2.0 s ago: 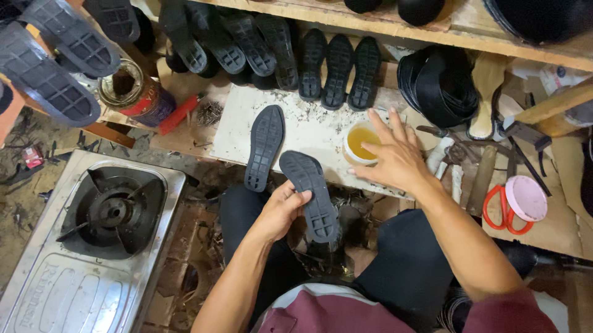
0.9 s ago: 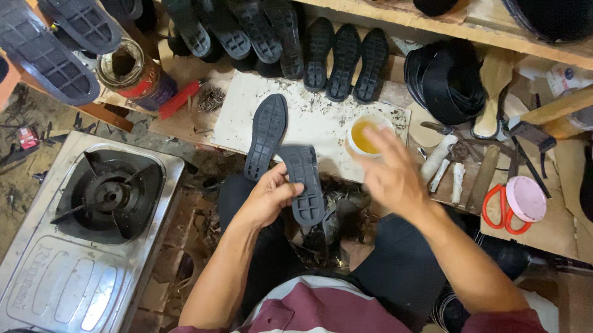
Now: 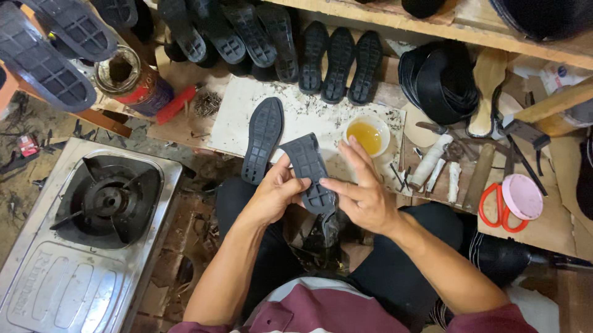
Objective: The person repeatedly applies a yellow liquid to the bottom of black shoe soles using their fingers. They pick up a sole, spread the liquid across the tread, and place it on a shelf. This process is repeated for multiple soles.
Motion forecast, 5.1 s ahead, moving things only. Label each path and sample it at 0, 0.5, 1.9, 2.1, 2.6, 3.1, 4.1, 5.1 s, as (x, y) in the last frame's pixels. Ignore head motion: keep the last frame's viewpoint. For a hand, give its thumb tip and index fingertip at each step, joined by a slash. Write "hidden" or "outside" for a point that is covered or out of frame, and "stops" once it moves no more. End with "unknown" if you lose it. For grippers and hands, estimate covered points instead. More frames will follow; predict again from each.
black rubber shoe sole: (309, 169) (293, 148) (312, 190) (319, 192) (322, 190) (307, 189) (306, 186) (319, 185)
left hand: (306, 180)/(309, 151) (318, 183)/(308, 153) (310, 195)/(308, 161) (316, 196)/(317, 160) (318, 200)/(321, 161) (308, 199)/(308, 166) (304, 198)/(310, 169) (315, 204)/(325, 171)
right hand: (343, 190)/(324, 184) (333, 188)/(342, 151) (355, 165)/(358, 165) (342, 186)/(329, 167) (347, 176)/(332, 159) (364, 163)/(371, 152) (367, 174)/(349, 171) (354, 181)/(336, 170)

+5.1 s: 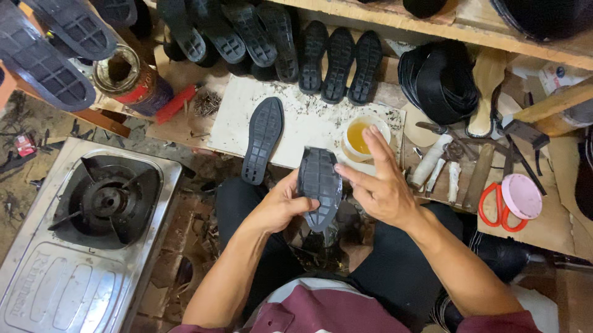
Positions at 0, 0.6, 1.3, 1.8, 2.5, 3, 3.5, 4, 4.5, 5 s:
black rubber shoe sole: (319, 185) (307, 167) (306, 157) (306, 156) (308, 196) (306, 207) (298, 206) (305, 202) (311, 202) (308, 184)
left hand: (315, 204)/(325, 171) (310, 184)/(309, 150) (313, 174)/(306, 143) (313, 171)/(302, 141) (286, 190)/(307, 172) (292, 198)/(319, 177) (264, 200)/(306, 170) (250, 194)/(311, 165) (251, 188)/(321, 162) (256, 165)/(313, 143)
right hand: (354, 181)/(336, 170) (348, 201)/(328, 194) (347, 200)/(329, 186) (342, 199)/(325, 187) (352, 191)/(345, 145) (351, 178)/(336, 145) (346, 163)/(359, 132) (375, 171)/(357, 163) (349, 181)/(335, 163) (308, 233)/(301, 208)

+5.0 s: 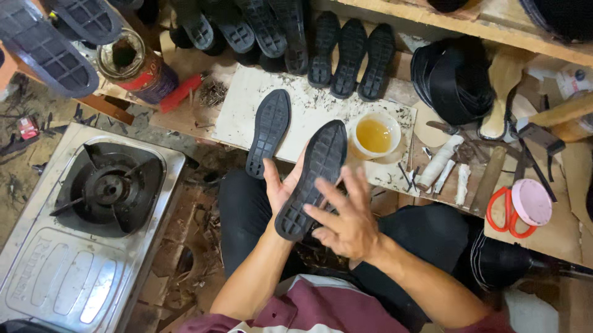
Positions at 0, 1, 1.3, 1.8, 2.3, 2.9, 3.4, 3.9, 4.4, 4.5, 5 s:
black rubber shoe sole: (313, 180) (300, 150) (354, 117) (413, 66) (406, 60) (404, 72) stops
black rubber shoe sole: (268, 131) (268, 131) (268, 131) (268, 131) (268, 131) (270, 127) (271, 125) (266, 162) (283, 173) (293, 184) (321, 190)
left hand: (261, 159)/(320, 139) (274, 159)/(271, 122) (297, 151)/(285, 127) (308, 165)/(302, 144) (306, 168)/(302, 144) (282, 148)/(256, 123) (276, 143)/(252, 116) (258, 162)/(258, 152) (279, 179)/(283, 168) (290, 179)/(296, 168) (317, 179)/(325, 163)
right hand: (311, 230)/(305, 204) (313, 211)/(322, 168) (386, 144)/(398, 109) (391, 76)/(415, 38) (375, 88)/(393, 56) (419, 144)/(428, 124) (435, 117)/(458, 85) (374, 154)/(384, 132) (373, 154)/(384, 154) (375, 155)/(387, 153) (350, 188)/(337, 174)

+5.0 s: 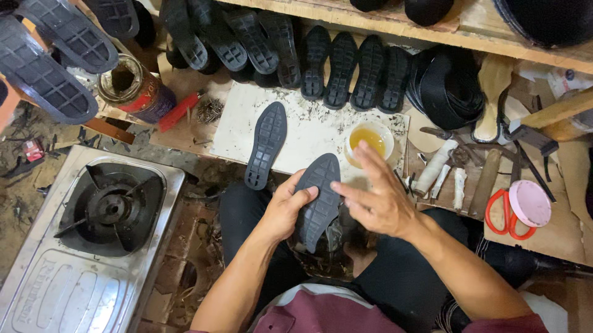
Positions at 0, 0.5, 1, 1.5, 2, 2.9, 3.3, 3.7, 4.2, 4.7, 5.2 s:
black rubber shoe sole: (317, 201) (316, 191) (319, 182) (312, 170) (309, 181) (323, 183) (318, 166) (306, 151) (332, 207) (312, 193) (322, 198)
left hand: (315, 189)/(322, 173) (311, 185)/(318, 168) (313, 172)/(317, 154) (314, 175)/(317, 159) (313, 200)/(315, 170) (321, 194)/(328, 163) (318, 177)/(319, 147) (330, 186)/(318, 150) (299, 207)/(322, 190) (317, 195)/(322, 177) (319, 192)/(324, 162)
right hand: (347, 197)/(334, 184) (358, 199)/(341, 191) (352, 187)/(338, 174) (343, 197)/(344, 164) (361, 165)/(369, 143) (350, 193)/(333, 186) (355, 187)/(337, 180) (342, 193)/(351, 159) (369, 178)/(373, 128) (355, 170)/(363, 143) (355, 188)/(349, 168)

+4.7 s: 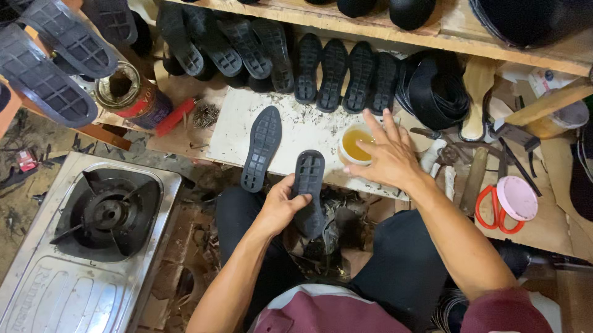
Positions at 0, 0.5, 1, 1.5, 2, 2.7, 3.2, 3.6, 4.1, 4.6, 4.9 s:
black rubber shoe sole: (308, 192) (317, 197) (326, 195) (326, 180) (313, 188) (310, 178) (311, 162) (312, 157) (317, 201) (319, 221) (386, 126)
left hand: (312, 196)/(317, 178) (314, 192)/(319, 164) (322, 199)/(327, 165) (323, 203)/(323, 167) (311, 206)/(316, 175) (313, 196)/(313, 159) (320, 184)/(314, 150) (322, 174)/(312, 146) (309, 223)/(324, 187) (283, 238)/(305, 209) (265, 194)/(267, 172)
right hand: (349, 171)/(356, 144) (349, 188)/(342, 168) (356, 178)/(337, 163) (344, 191)/(342, 170) (347, 195)/(338, 178) (345, 193)/(328, 195) (354, 190)/(338, 182) (349, 199)/(324, 197) (361, 200)/(348, 170) (366, 230)/(350, 175) (399, 151)/(424, 98)

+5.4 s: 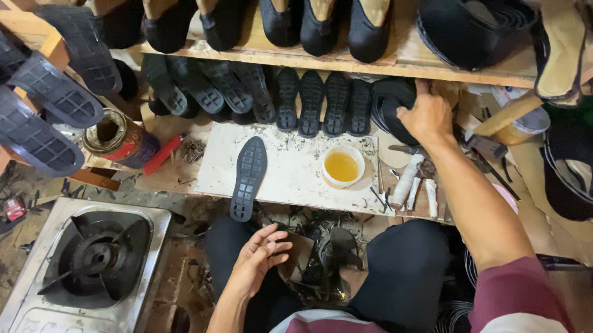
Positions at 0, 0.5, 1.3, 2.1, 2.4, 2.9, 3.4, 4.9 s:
black rubber shoe sole: (247, 178) (247, 178) (249, 175) (309, 213) (300, 232) (279, 227) (303, 227) (295, 218)
left hand: (272, 239)/(278, 222) (276, 240)/(281, 225) (250, 198)/(233, 180) (310, 251)/(287, 223) (302, 242)/(306, 235) (280, 225)/(289, 221) (302, 229)/(309, 211) (298, 224)/(302, 209)
right hand: (388, 100)/(416, 54) (404, 98)/(425, 72) (376, 174)/(383, 148) (310, 207)/(334, 162) (316, 218)/(316, 182) (338, 187)/(347, 168) (333, 228)/(316, 212) (330, 195)/(339, 165)

